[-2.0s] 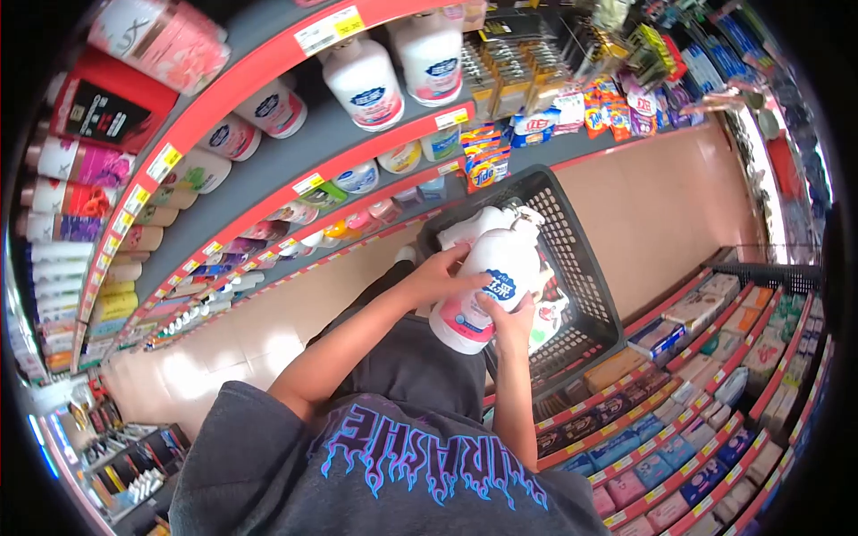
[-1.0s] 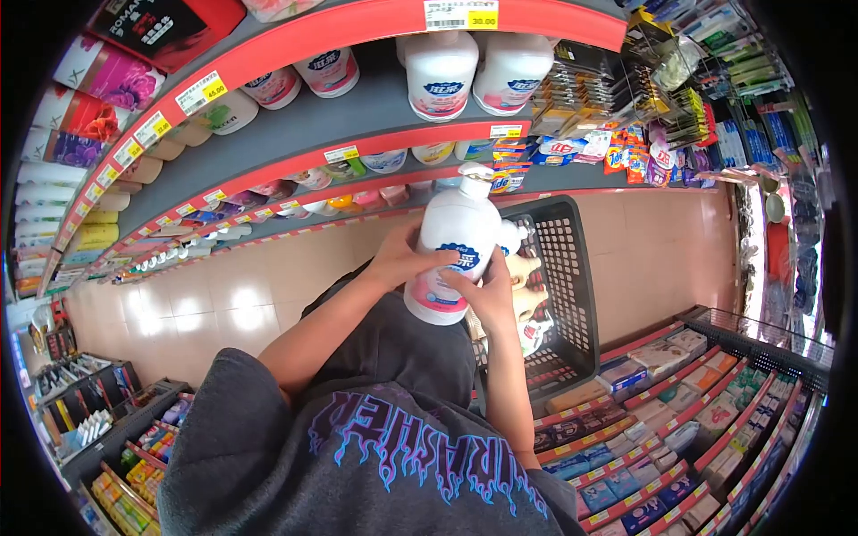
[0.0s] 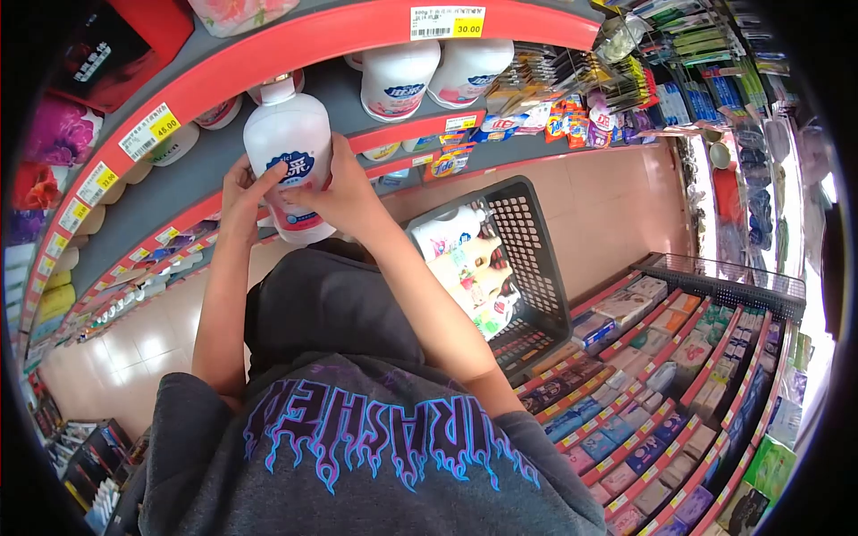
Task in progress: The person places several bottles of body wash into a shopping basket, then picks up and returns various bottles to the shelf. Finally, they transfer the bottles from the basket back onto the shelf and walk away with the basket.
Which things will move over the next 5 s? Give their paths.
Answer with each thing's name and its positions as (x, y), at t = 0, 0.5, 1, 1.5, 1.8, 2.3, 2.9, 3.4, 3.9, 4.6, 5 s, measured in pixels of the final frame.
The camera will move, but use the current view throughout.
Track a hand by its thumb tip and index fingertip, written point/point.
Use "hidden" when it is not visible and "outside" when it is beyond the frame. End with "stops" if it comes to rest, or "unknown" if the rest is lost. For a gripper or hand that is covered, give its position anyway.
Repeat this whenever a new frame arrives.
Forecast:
white pump bottle with blue logo and pink label: (291, 161) (273, 118) (286, 101) (273, 101) (270, 105) (274, 112) stops
white pump bottle with blue logo and purple-pink label: (448, 230) (448, 230) (448, 230) (448, 230) (448, 230) (448, 230) (448, 230) (448, 230) (448, 230) (446, 232) (476, 263)
left hand: (281, 166)/(278, 151) (268, 139)/(255, 108) (286, 122)/(266, 81) (275, 133)/(254, 102) (265, 134)/(249, 102) (271, 136)/(253, 106) (314, 197)/(291, 182) (443, 314)/(445, 301) (416, 298)/(415, 286) (383, 282)/(381, 266) (449, 308)/(442, 263)
right hand: (288, 194)/(318, 140) (275, 151)/(300, 98) (286, 131)/(317, 77) (281, 141)/(309, 88) (285, 158)/(319, 103) (319, 171)/(350, 135) (449, 278)/(455, 267) (470, 309)/(477, 312) (463, 250)/(482, 244) (455, 225)/(484, 229) (475, 265)/(516, 257)

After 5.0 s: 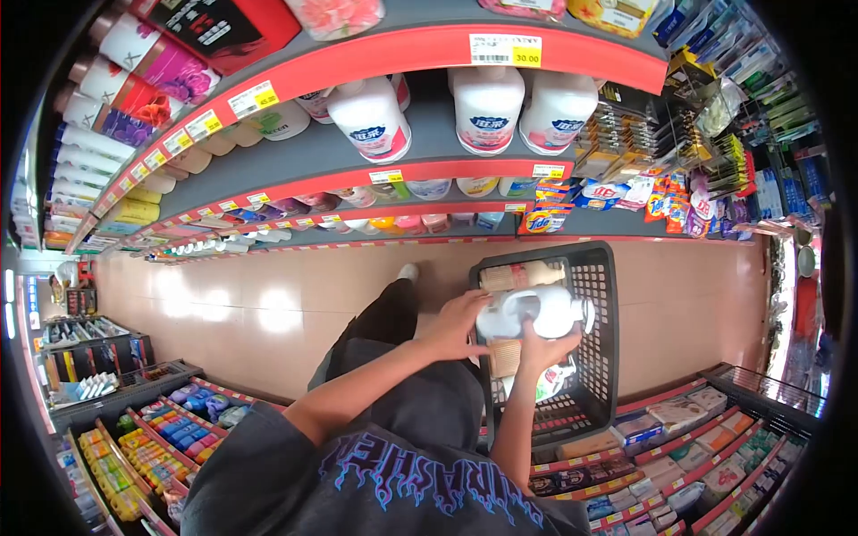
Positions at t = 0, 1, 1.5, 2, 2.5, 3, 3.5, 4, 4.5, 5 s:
white pump bottle with blue logo and purple-pink label: (528, 312) (285, 223) (280, 230) (289, 251) (296, 261) (281, 255) (261, 212) (268, 170) (293, 136) (300, 118)
left hand: (487, 348)/(493, 300) (276, 252)/(295, 229) (272, 254)/(297, 231) (292, 266)/(317, 257) (294, 265)/(321, 263) (274, 256)/(294, 250) (265, 222)/(270, 206) (270, 184)/(271, 161) (297, 159)/(295, 130) (304, 152)/(304, 120)
right hand: (528, 315)/(572, 319) (317, 223)/(321, 219) (303, 237)/(320, 228) (289, 258)/(309, 250) (268, 283)/(304, 258) (271, 279)/(302, 246) (256, 256)/(293, 201) (269, 206)/(300, 156) (295, 168)/(321, 131) (311, 151)/(334, 121)

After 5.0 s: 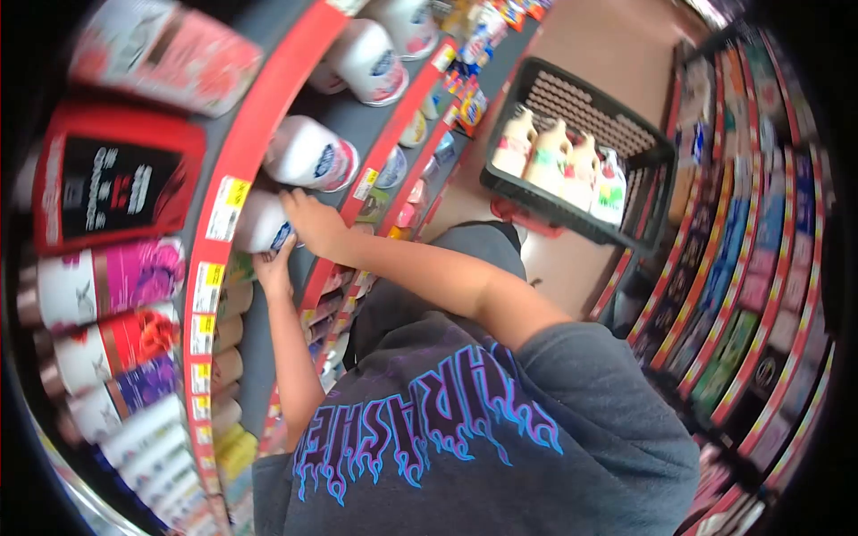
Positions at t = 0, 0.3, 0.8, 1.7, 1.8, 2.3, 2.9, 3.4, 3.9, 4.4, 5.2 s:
white pump bottle with blue logo and purple-pink label: (261, 221) (275, 220) (276, 217) (284, 218) stops
cream pump jug with pink floral label: (578, 174) (578, 174) (578, 174) (578, 174) (578, 174) (578, 174) (578, 174) (580, 175) (604, 164) (607, 159) (540, 203)
left hand: (295, 237)/(265, 224) (301, 232)/(275, 219) (298, 227)/(267, 219) (339, 263)/(294, 258) (368, 255)/(325, 244) (536, 185)/(535, 159) (586, 186)/(586, 171) (576, 184)/(577, 172) (591, 183)/(588, 169) (616, 160)/(601, 154) (541, 199)/(536, 208)
right hand: (298, 230)/(287, 191) (322, 248)/(313, 206) (360, 250)/(342, 222) (491, 210)/(491, 196) (501, 205)/(500, 190) (570, 182)/(568, 174) (596, 180)/(602, 180) (593, 159)/(588, 169) (619, 156)/(618, 165) (614, 145)/(614, 153) (547, 148)/(566, 158)

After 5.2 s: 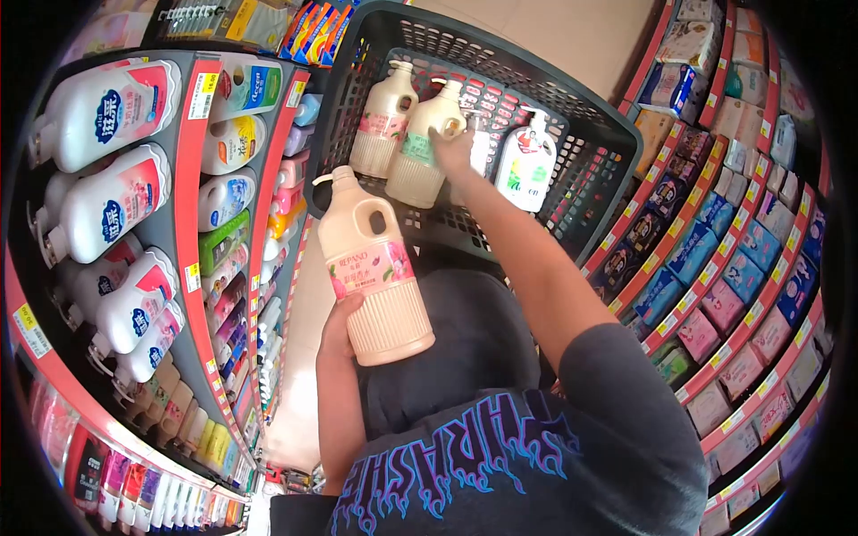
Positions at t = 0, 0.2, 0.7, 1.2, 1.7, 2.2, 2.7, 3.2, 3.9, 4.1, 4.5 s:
cream pump jug with pink floral label: (371, 272) (370, 274) (376, 240) (353, 228) (323, 235) (320, 255) (297, 314) (298, 397) (310, 459) (294, 458) (277, 450)
cream pump jug with green label: (426, 146) (425, 147) (432, 140) (489, 160) (513, 145) (513, 145) (513, 145) hidden hidden hidden hidden
cream pump jug with pink floral label: (383, 122) (383, 122) (383, 122) (383, 122) (385, 124) (378, 131) (340, 250) (329, 439) (298, 468) (278, 454) (256, 441)
left hand: (356, 295)/(368, 278) (354, 302)/(368, 280) (367, 272)/(370, 243) (350, 261)/(345, 232) (323, 272)/(322, 240) (323, 288)/(317, 262) (306, 340)/(309, 310) (313, 413)/(312, 390) (323, 469)/(311, 453) (310, 470)/(299, 453) (292, 463)/(283, 444)
right hand: (424, 127)/(461, 129) (433, 126)/(461, 125) (446, 129)/(459, 136) (499, 135)/(518, 130) (398, 110)/(402, 106) (385, 110)/(387, 111) (406, 234)/(371, 196) (331, 432)/(310, 401) (259, 468)/(276, 458) (227, 448)/(247, 445) (201, 430)/(220, 432)

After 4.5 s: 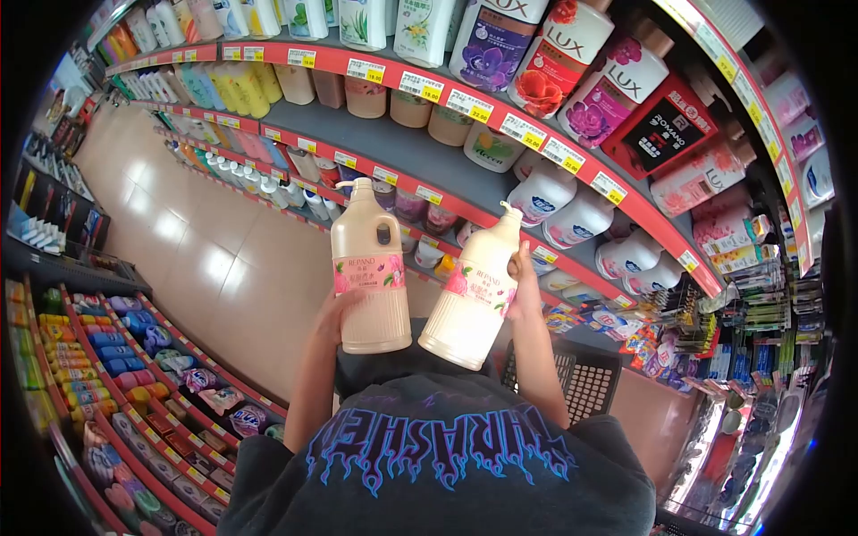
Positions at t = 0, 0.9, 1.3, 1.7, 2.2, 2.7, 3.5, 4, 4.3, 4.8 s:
cream pump jug with pink floral label: (370, 271) (320, 181) (323, 139) (326, 115) (340, 110) (344, 109) stops
cream pump jug with pink floral label: (475, 291) (388, 215) (381, 216) (372, 207) (374, 216) (368, 211) (367, 212) (372, 219) (374, 228) (370, 230)
left hand: (358, 294)/(366, 277) (307, 175)/(329, 185) (315, 144)/(325, 139) (319, 122)/(334, 104) (334, 113)/(346, 93) (333, 113)/(349, 96) (344, 100)/(343, 84) (350, 99)/(348, 85) stops
right hand: (530, 246)/(502, 253) (454, 181)/(435, 191) (454, 197)/(436, 198) (445, 191)/(428, 191) (450, 204)/(437, 205) (448, 208)/(427, 206) (447, 205)/(427, 204) (451, 218)/(434, 212) (449, 228)/(437, 219) (445, 229)/(435, 219)

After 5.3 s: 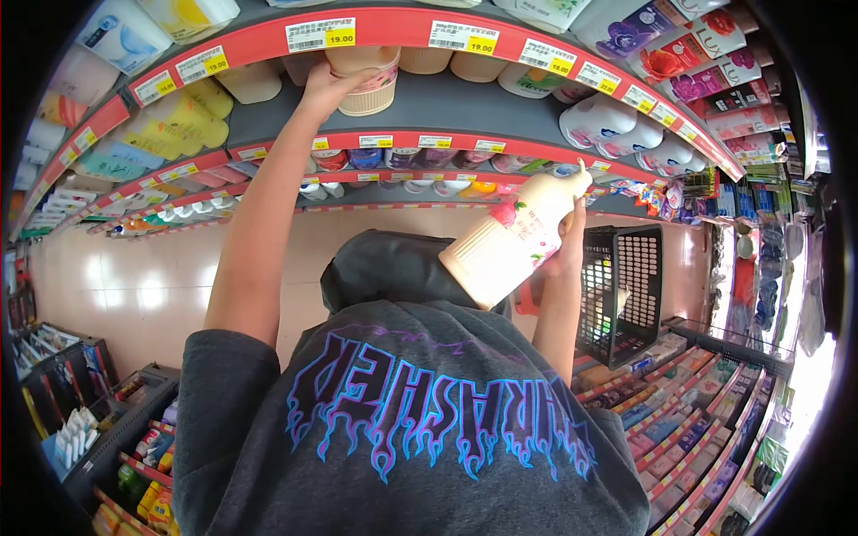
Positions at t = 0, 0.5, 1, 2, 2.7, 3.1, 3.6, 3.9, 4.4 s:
cream pump jug with pink floral label: (363, 78) (364, 78) (368, 75) (418, 108) (439, 117) (437, 154) (436, 208) (459, 202) (457, 203)
cream pump jug with pink floral label: (515, 236) (505, 227) (510, 233) (555, 242) (574, 243) (576, 235) (548, 217) (545, 210) (536, 209)
left hand: (376, 74)/(362, 55) (375, 72)/(360, 53) (387, 87)/(344, 55) (431, 125)/(399, 89) (453, 136)/(424, 98) (439, 150)/(391, 117) (419, 175)/(419, 173) (461, 171)/(450, 168) (462, 170)/(449, 165)
right hand: (581, 199)/(552, 191) (570, 187)/(541, 182) (570, 194)/(542, 183) (613, 222)/(588, 210) (629, 224)/(603, 213) (631, 206)/(610, 210) (596, 172)/(571, 175) (586, 157)/(581, 186) (576, 155)/(551, 165)

